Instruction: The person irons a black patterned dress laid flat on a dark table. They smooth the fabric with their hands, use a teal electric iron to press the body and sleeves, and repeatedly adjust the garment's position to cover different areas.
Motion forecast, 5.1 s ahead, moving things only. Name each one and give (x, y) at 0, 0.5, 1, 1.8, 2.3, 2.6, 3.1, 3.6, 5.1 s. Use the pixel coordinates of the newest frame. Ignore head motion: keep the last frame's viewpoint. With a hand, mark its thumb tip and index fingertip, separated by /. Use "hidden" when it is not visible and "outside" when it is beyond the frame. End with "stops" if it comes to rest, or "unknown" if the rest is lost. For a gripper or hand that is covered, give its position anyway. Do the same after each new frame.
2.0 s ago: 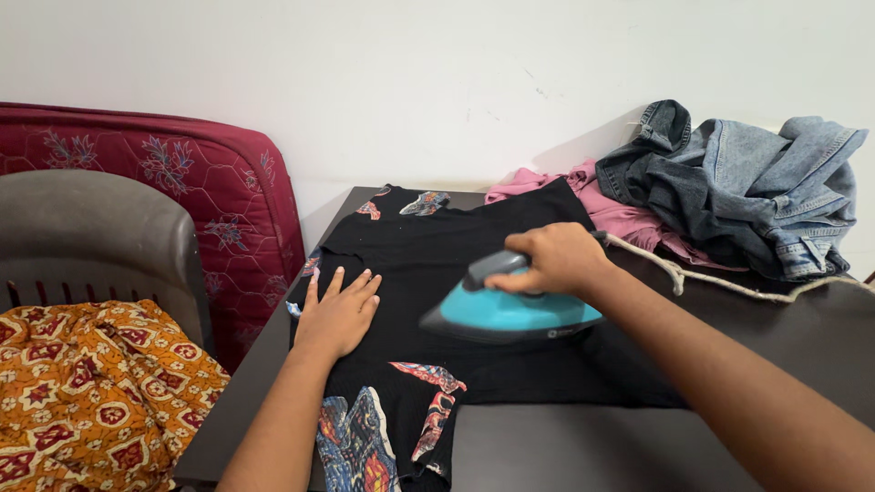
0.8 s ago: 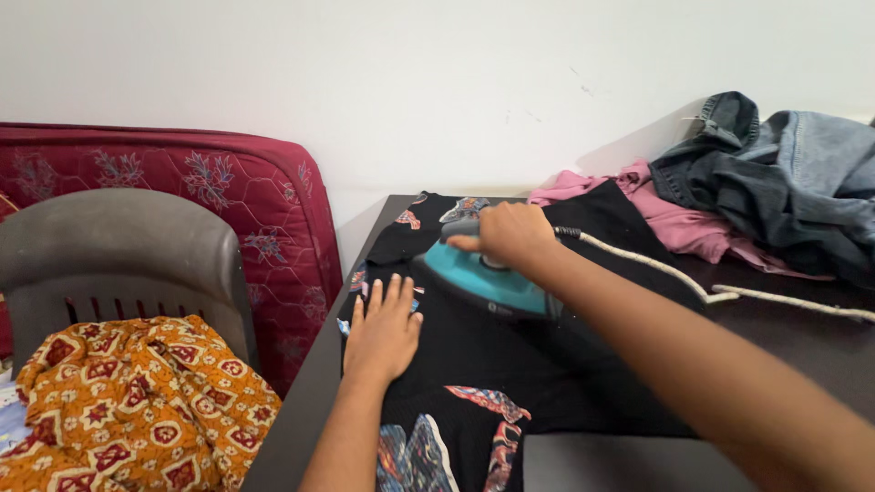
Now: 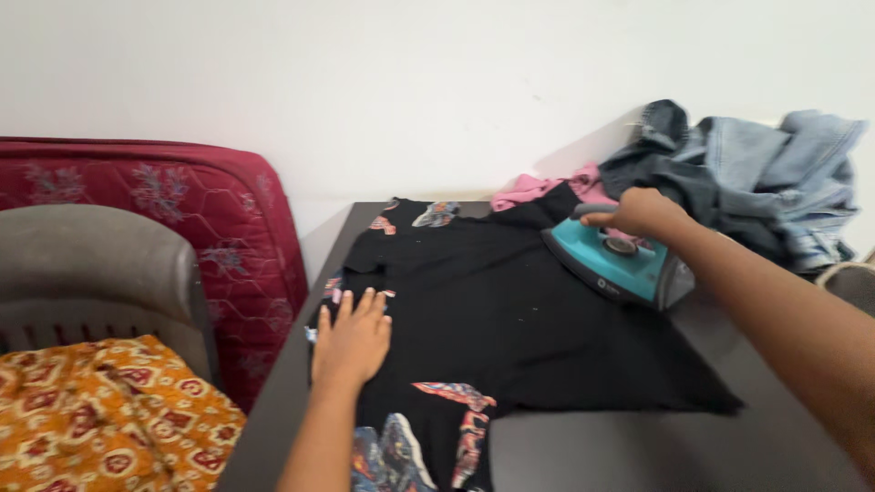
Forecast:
teal electric iron: (618, 260) (720, 250) (692, 217) (717, 224) stops
black patterned dress: (492, 307) (492, 307) (492, 307) (501, 310) (504, 322) (480, 321) (474, 321) (471, 281) (497, 277)
left hand: (385, 320)/(376, 292) (375, 319)/(370, 291) (373, 319)/(368, 293) (428, 345)/(411, 302) (421, 312)/(394, 312) (413, 265)/(389, 244) (397, 249)/(380, 262) (374, 203)/(362, 197) (447, 275)/(443, 257)
right hand: (580, 227)/(631, 226) (740, 241)/(762, 237) (688, 256)/(737, 244) (586, 347)/(595, 285) (608, 309)/(609, 305) (537, 239)/(552, 221) (554, 217)/(563, 215) (529, 193)/(542, 165) (501, 302)/(500, 278)

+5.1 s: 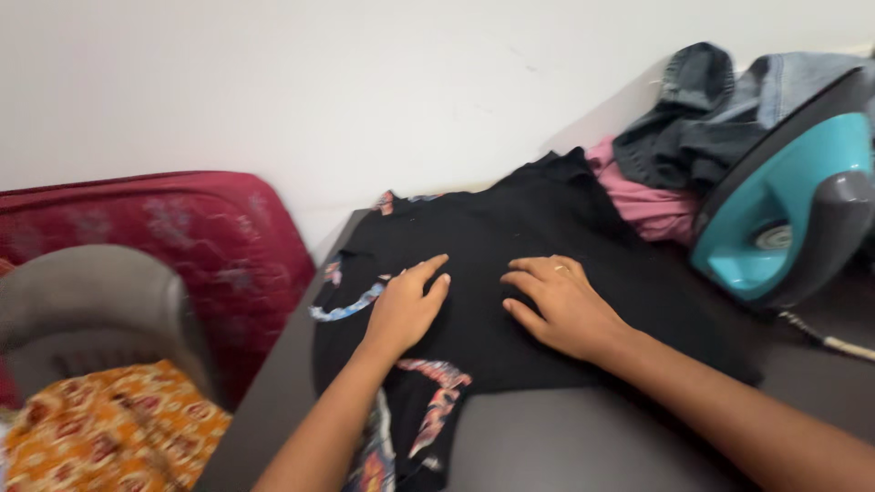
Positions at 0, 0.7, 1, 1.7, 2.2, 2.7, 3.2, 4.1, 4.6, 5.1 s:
black patterned dress: (492, 280) (476, 300) (472, 299) (473, 299) (480, 305) (480, 306) (480, 310) (472, 298) (472, 293) (474, 292)
left hand: (442, 281)/(439, 261) (422, 346)/(422, 319) (421, 350)/(424, 323) (407, 364)/(406, 334) (380, 490)/(394, 403) outside outside (356, 482)/(356, 376) (443, 418)/(431, 353) (448, 456)/(443, 375)
right hand: (502, 308)/(501, 280) (440, 470)/(418, 440) (464, 448)/(427, 439) (471, 443)/(420, 421) (465, 436)/(416, 404) (464, 435)/(421, 385) (478, 459)/(468, 449) (466, 414)/(447, 370) (468, 399)/(451, 396) (477, 394)/(467, 401)

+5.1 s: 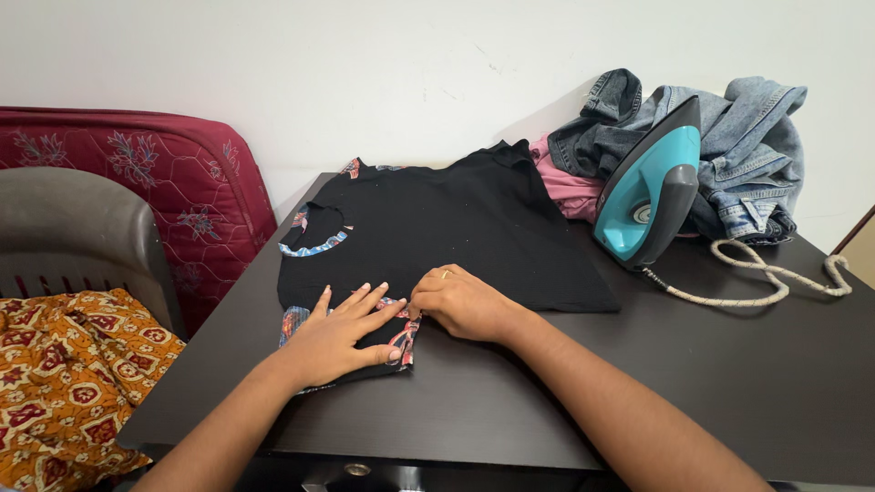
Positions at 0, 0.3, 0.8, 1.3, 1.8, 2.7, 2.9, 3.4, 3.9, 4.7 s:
left hand: (397, 358)/(399, 303) (397, 362)/(399, 306) (399, 363)/(401, 307) (373, 357)/(376, 307) (294, 316)/(272, 289) (369, 333)/(348, 286) (334, 314)/(320, 279) (282, 340)/(286, 316) (288, 352)/(295, 311) (290, 390)/(267, 381)
right hand: (425, 314)/(416, 317) (430, 320)/(418, 321) (428, 337)/(418, 344) (400, 367)/(418, 344) (407, 360)/(382, 332) (407, 367)/(392, 330) stops

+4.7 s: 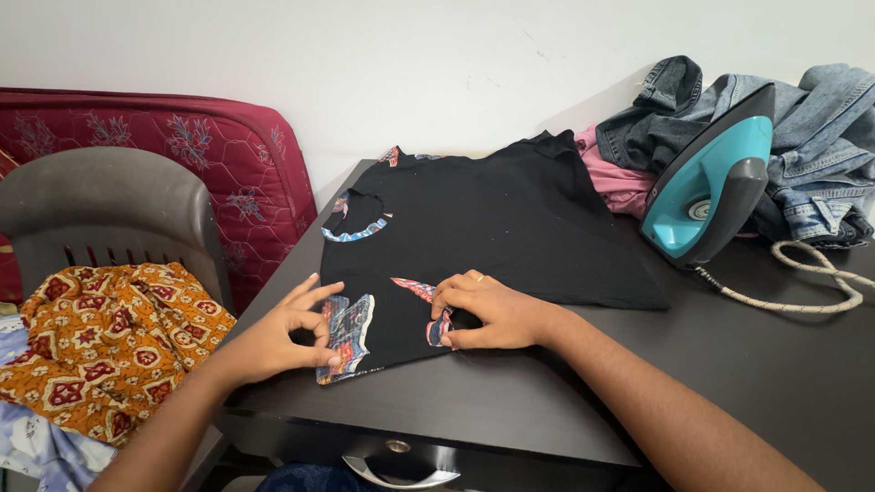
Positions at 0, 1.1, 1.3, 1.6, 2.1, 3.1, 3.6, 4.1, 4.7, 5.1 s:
teal electric iron: (710, 182) (710, 182) (710, 182) (710, 182) (713, 175) (350, 322) (349, 326) (345, 338) (340, 366) (389, 291)
left hand: (335, 365)/(314, 355) (420, 323)/(410, 279) (431, 333)/(414, 279) (427, 336)/(411, 278) (382, 285)/(378, 257) (272, 287)/(274, 264) (273, 288)/(277, 263) (266, 287)/(274, 265) (246, 280)/(257, 260) (251, 280)/(264, 261)
right hand: (449, 347)/(437, 320) (446, 333)/(442, 323) (444, 324)/(440, 312) (543, 255)/(557, 231) (690, 211)/(733, 208) (349, 278)/(347, 238) (355, 283)/(348, 239) (335, 295)/(335, 248) (346, 336)/(382, 297) (389, 277)/(410, 244)

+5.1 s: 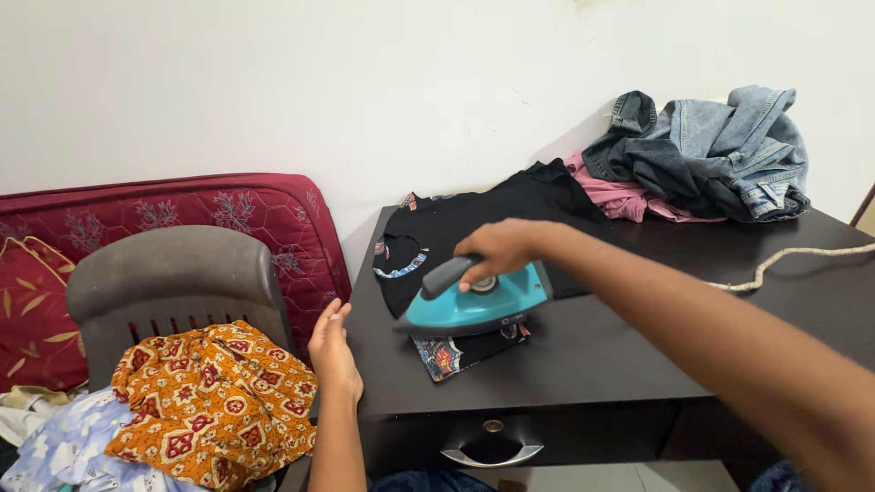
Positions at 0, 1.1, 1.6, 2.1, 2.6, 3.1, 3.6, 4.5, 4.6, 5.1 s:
teal electric iron: (476, 297) (473, 337) (485, 271) (463, 281) (461, 279) (464, 276) (523, 268) (610, 263) (604, 274) (596, 259)
left hand: (333, 315)/(338, 298) (331, 317)/(340, 304) (397, 309)/(358, 291) (419, 341)/(367, 288) (417, 343)/(369, 290) (417, 340)/(381, 295) (417, 348)/(392, 315) (416, 341)/(388, 306) (425, 324)/(402, 288) (431, 280)/(407, 262)
right hand: (460, 290)/(464, 264) (451, 323)/(467, 289) (453, 246)/(485, 232) (432, 271)/(455, 250) (432, 266)/(457, 244) (426, 256)/(459, 244) (489, 237)/(521, 232) (582, 243)/(612, 231) (583, 258)/(599, 234) (569, 238)/(603, 226)

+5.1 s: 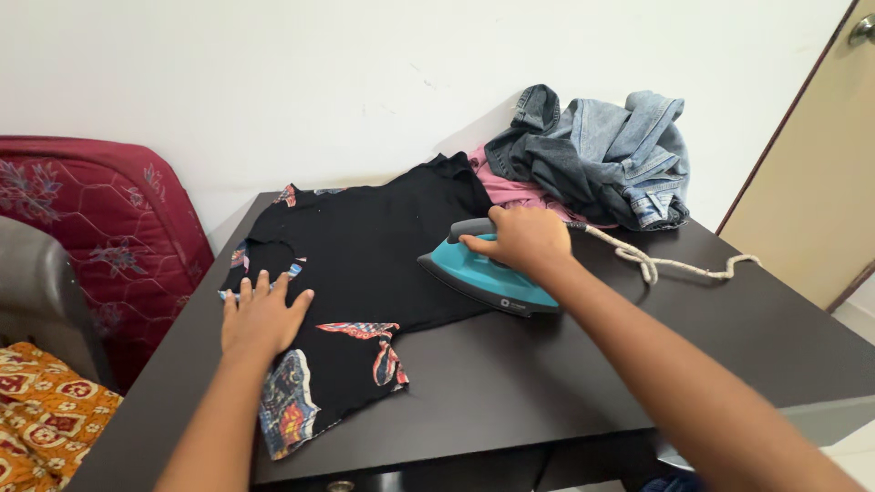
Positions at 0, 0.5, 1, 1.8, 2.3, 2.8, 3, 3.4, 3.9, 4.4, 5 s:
teal electric iron: (492, 273) (486, 252) (493, 256) (551, 263) (574, 249) (576, 191) (579, 183) (579, 184) (594, 185) stops
black patterned dress: (383, 253) (383, 253) (383, 253) (383, 253) (383, 253) (383, 253) (383, 253) (383, 253) (389, 261) (424, 319) (399, 238)
left hand: (310, 294)/(282, 272) (314, 300)/(295, 275) (317, 298)/(296, 274) (312, 298)/(292, 272) (310, 297)/(290, 273) (306, 299)/(287, 274) (306, 299)/(287, 275) (309, 296)/(303, 279) (312, 378)/(313, 325) (265, 415)/(281, 399) (301, 202)/(291, 174)
right hand: (466, 248)/(502, 235) (457, 227)/(491, 215) (477, 241)/(495, 221) (523, 242)/(555, 228) (544, 214)/(588, 219) (597, 179)/(613, 196) (578, 214)/(616, 205) (569, 228)/(614, 202) (506, 312)/(499, 286) (598, 312)/(590, 323) (495, 192)/(489, 179)

